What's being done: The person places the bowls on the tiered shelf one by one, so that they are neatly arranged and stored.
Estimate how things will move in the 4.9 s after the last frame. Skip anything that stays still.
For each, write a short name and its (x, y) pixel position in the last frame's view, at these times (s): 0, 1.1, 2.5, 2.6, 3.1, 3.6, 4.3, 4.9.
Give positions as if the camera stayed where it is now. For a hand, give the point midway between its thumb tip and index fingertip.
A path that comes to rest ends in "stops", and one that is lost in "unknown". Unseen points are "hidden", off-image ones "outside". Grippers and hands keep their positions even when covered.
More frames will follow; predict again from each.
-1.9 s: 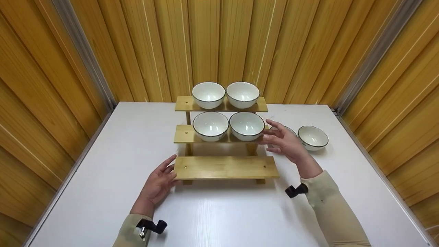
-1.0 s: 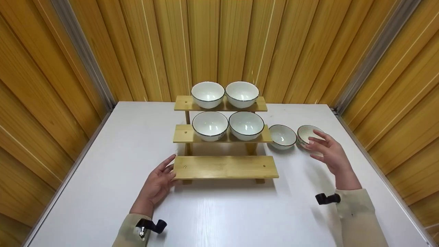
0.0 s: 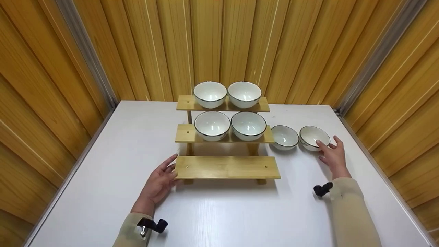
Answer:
white bowl with dark rim: (314, 138) (314, 138) (322, 139) (322, 139) (313, 141) (292, 151) (256, 161) (227, 162)
right hand: (331, 140) (325, 140) (336, 140) (334, 140) (325, 142) (304, 149) (266, 157) (237, 159)

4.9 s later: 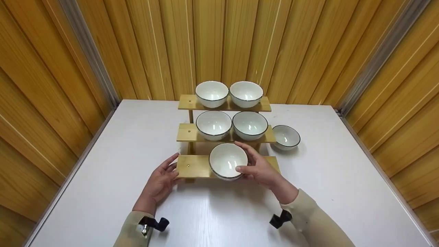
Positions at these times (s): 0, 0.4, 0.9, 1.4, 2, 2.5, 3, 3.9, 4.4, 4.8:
white bowl with dark rim: (228, 161) (219, 161) stops
right hand: (239, 158) (229, 158) (227, 158) (232, 159) (257, 164) (287, 154) (302, 145) (299, 140) stops

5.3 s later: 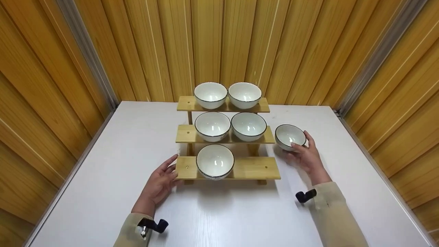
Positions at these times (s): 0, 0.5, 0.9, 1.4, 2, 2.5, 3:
white bowl with dark rim: (290, 137) (296, 138) (298, 143) (288, 152) (268, 162) (256, 162) (253, 161)
right hand: (303, 139) (309, 140) (311, 144) (302, 152) (281, 160) (269, 161) (266, 160)

